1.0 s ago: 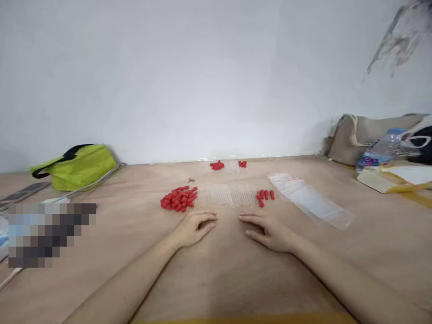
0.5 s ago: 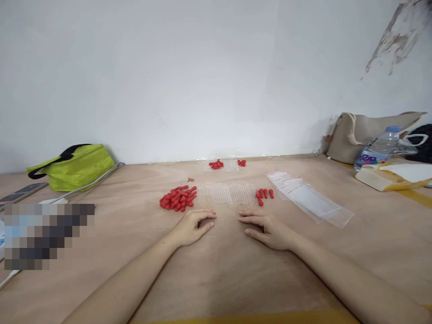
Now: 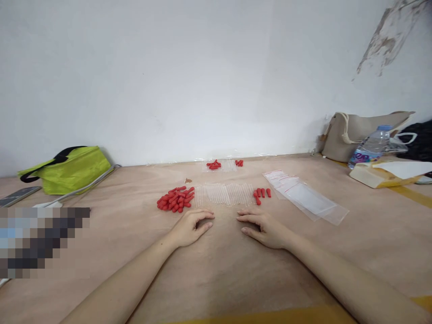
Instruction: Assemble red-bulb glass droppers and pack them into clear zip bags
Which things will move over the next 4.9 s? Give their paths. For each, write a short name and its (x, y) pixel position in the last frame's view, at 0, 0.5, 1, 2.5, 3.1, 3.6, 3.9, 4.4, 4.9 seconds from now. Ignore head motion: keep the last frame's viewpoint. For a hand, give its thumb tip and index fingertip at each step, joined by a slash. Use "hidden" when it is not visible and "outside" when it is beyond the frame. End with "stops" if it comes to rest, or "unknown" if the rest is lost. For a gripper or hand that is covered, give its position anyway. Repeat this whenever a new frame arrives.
red rubber bulb: hidden hidden (179, 189) (214, 209) (217, 209) (219, 218) (218, 218) (217, 219) (223, 211)
clear glass dropper tube: hidden hidden hidden (237, 207) (231, 210) (232, 216) (231, 216) (231, 219) (236, 216)
left hand: (211, 224)/(217, 220) (195, 192)/(192, 194) (189, 190)/(185, 190) (217, 210)/(220, 208) (219, 211)/(224, 208) (223, 221)/(226, 221) (223, 220)/(225, 221) (225, 222)/(227, 222) (218, 213)/(215, 199)
right hand: (246, 230)/(236, 220) (229, 192)/(232, 194) (224, 195)/(231, 196) (243, 209)/(239, 211) (238, 214)/(234, 216) (236, 217)/(232, 218) (237, 216)/(233, 219) (234, 218)/(231, 223) (237, 215)/(239, 220)

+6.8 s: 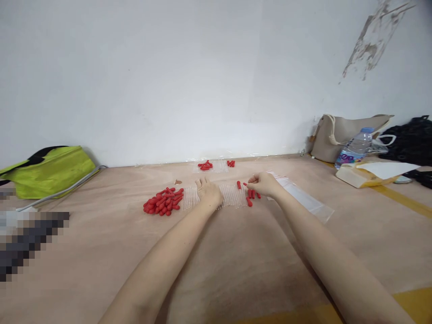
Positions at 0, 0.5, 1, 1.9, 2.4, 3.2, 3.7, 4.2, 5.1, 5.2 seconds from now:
red rubber bulb: hidden (240, 180) (223, 213) (225, 218) (227, 222) (228, 205) (242, 177) (247, 186) stops
clear glass dropper tube: hidden (213, 193) (208, 212) (211, 220) (213, 223) (212, 213) (243, 191) (244, 197) stops
left hand: (218, 192)/(212, 190) (213, 191)/(212, 192) (204, 216)/(209, 215) (207, 223)/(215, 221) (208, 224)/(217, 221) (212, 223)/(217, 211) (213, 228)/(219, 226) (212, 228)/(219, 227) (202, 203)/(201, 202) (197, 196)/(195, 193)
right hand: (249, 187)/(249, 188) (243, 187)/(237, 186) (223, 218)/(220, 214) (223, 222)/(219, 222) (224, 226)/(220, 225) (222, 209)/(221, 200) (240, 180)/(240, 176) (248, 183)/(249, 183) (249, 181)/(252, 182) (245, 183)/(246, 180)

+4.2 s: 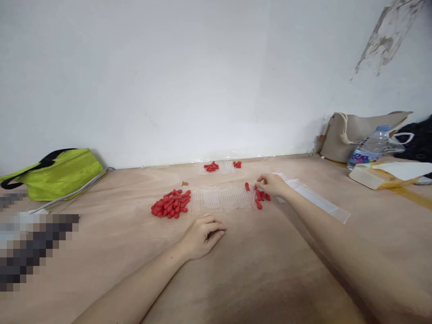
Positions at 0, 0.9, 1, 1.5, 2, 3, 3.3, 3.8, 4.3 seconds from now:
red rubber bulb: (259, 195) (260, 193) (260, 189) (240, 210) (240, 209) (236, 215) (236, 218) (237, 221) (236, 222)
clear glass dropper tube: hidden hidden hidden hidden (209, 193) (223, 218) (223, 219) (225, 221) (224, 223)
left hand: (222, 232)/(229, 231) (211, 205)/(209, 205) (205, 198)/(202, 194) (207, 190)/(201, 194) (210, 188)/(209, 191) (218, 220)/(220, 221) (219, 221)/(222, 221) (220, 223)/(223, 225) (221, 224)/(225, 225)
right hand: (256, 184)/(257, 184) (258, 182)/(260, 183) (254, 184)/(255, 182) (238, 211)/(240, 213) (238, 211)/(235, 203) (234, 220)/(229, 216) (234, 220)/(229, 220) (233, 224)/(230, 223) (233, 226)/(228, 226)

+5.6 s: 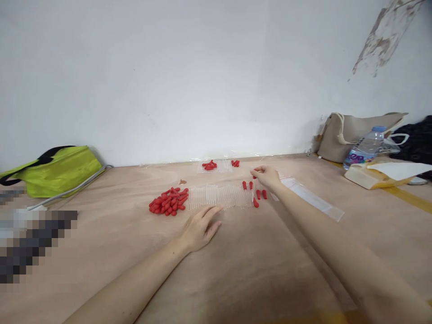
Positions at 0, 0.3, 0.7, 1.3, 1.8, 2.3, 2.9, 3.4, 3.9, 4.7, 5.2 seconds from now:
red rubber bulb: (257, 171) (249, 178) (249, 183) stops
clear glass dropper tube: (255, 184) (249, 192) (249, 195) stops
red rubber bulb: (259, 194) (259, 194) (259, 196) (253, 198) (239, 212) (239, 213) (240, 212) (237, 217) (238, 220) (237, 224) (239, 198)
left hand: (218, 222)/(224, 208) (217, 223)/(224, 214) (213, 216)/(213, 217) (204, 209)/(201, 215) (209, 191)/(203, 195) unknown
right hand: (252, 171)/(253, 173) (243, 179)/(246, 179) (256, 189)/(258, 190) (252, 190)/(253, 188) (236, 216)/(239, 214) (236, 216)/(237, 214) (239, 214)/(234, 212) (235, 221)/(231, 218) (234, 223)/(231, 224) (232, 226)/(229, 227) (234, 201)/(234, 192)

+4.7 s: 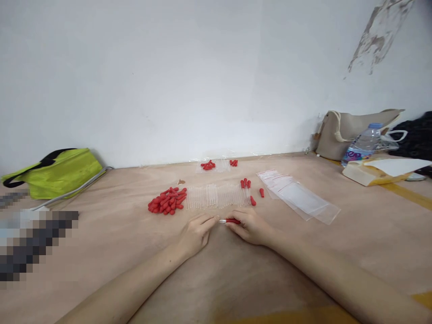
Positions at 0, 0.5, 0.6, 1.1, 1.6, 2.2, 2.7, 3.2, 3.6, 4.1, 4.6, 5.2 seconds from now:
red rubber bulb: (233, 221) (234, 196) (244, 179) (244, 176) (251, 184) (251, 184) (258, 185) stops
clear glass dropper tube: (220, 221) (223, 210) (240, 194) (246, 191) (251, 195) (251, 195) (258, 197) stops
red rubber bulb: (253, 201) (253, 201) (253, 201) (253, 201) (251, 198) hidden hidden (230, 201) (226, 210) (225, 211) (225, 215) (226, 220)
clear glass dropper tube: hidden hidden hidden hidden hidden hidden (209, 194) (209, 206) (214, 212) (214, 213) (214, 217) (215, 220)
left hand: (209, 225)/(222, 219) (217, 224)/(221, 209) (217, 222)/(220, 207) (218, 225)/(221, 223) (217, 224)/(219, 220) (211, 190)/(203, 191) (210, 191)/(206, 192) (205, 210)/(206, 213) (205, 216)/(214, 212) (207, 216)/(214, 213) (207, 219)/(216, 218) (207, 225)/(221, 218)
right hand: (229, 224)/(226, 225) (230, 199)/(231, 190) (241, 183)/(241, 178) (241, 179)/(242, 174) (251, 199)/(260, 203) (262, 200)/(273, 204) (263, 199)/(269, 204) (230, 206)/(226, 200) (224, 213)/(223, 211) (223, 215)/(220, 213) (223, 218)/(220, 218) (224, 224)/(219, 223)

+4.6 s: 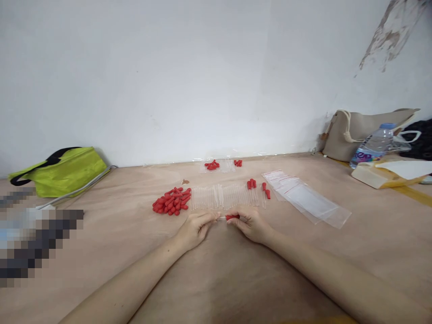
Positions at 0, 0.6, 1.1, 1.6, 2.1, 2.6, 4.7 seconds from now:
red rubber bulb: (232, 217) (233, 222) (234, 210) (265, 176) (259, 185) stops
clear glass dropper tube: (220, 218) (221, 222) (221, 217) (263, 188) (260, 197) stops
left hand: (213, 220)/(222, 219) (212, 226)/(227, 220) (219, 228)/(225, 213) (216, 223)/(223, 215) (217, 223)/(223, 220) (218, 223)/(223, 221) (215, 215)/(216, 212)
right hand: (230, 220)/(226, 220) (230, 226)/(225, 224) (229, 214)/(225, 209) (260, 176)/(260, 173) (262, 183)/(264, 180) (265, 189)/(268, 181) (262, 184)/(263, 190)

